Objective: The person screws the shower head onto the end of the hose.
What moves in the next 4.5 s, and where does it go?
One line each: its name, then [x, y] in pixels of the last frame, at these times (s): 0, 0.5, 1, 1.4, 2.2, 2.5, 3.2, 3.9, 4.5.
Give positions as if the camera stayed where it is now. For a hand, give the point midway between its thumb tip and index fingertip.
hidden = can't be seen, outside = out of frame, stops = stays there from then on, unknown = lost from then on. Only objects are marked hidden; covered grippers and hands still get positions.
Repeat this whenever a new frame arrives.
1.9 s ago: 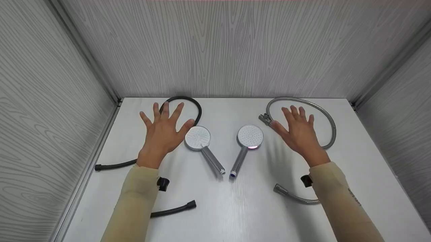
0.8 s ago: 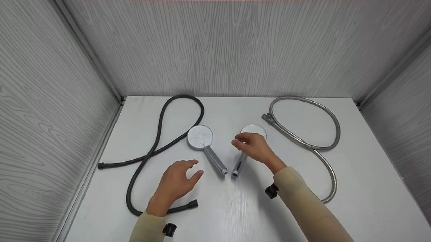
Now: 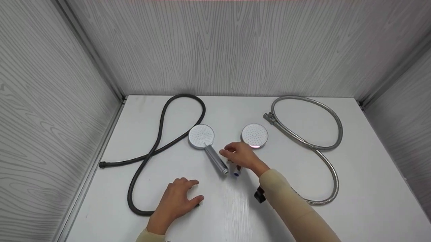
chrome shower head: [206, 144] [206, 144] [206, 144] [206, 144] [206, 145] [205, 145] [204, 137] stops
left hand: [198, 187] [197, 193] [196, 197] [196, 199] [195, 188] [196, 184] [198, 177] [200, 177] [201, 176]
right hand: [219, 148] [214, 152] [214, 159] [213, 161] [210, 163] [209, 162] [202, 157] [198, 156] [198, 155]

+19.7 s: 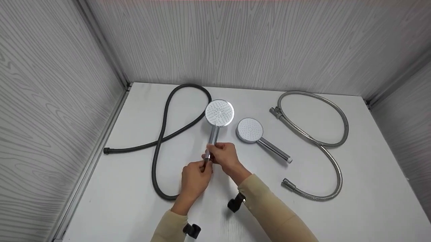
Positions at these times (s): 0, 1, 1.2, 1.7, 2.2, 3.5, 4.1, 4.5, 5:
chrome shower head: [216, 125] [217, 127] [217, 129] [217, 133] stops
left hand: [208, 165] [210, 163] [210, 164] [210, 166] [210, 167] [207, 172] [205, 167] [216, 155] [234, 150]
right hand: [204, 144] [205, 146] [206, 147] [206, 150] [206, 152] [231, 145] [243, 145] [250, 145] [265, 147]

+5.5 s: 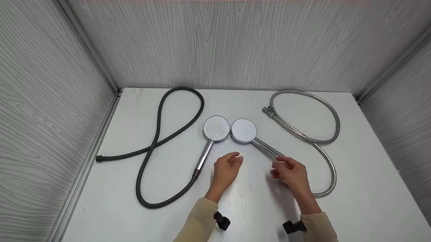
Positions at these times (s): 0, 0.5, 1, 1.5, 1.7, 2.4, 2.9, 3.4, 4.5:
left hand: [238, 152] [253, 154] [260, 155] [266, 156] [266, 156] [267, 152] [270, 150] stops
right hand: [272, 157] [278, 161] [279, 162] [284, 165] [286, 167] [284, 168] [284, 168] [284, 169] [278, 178]

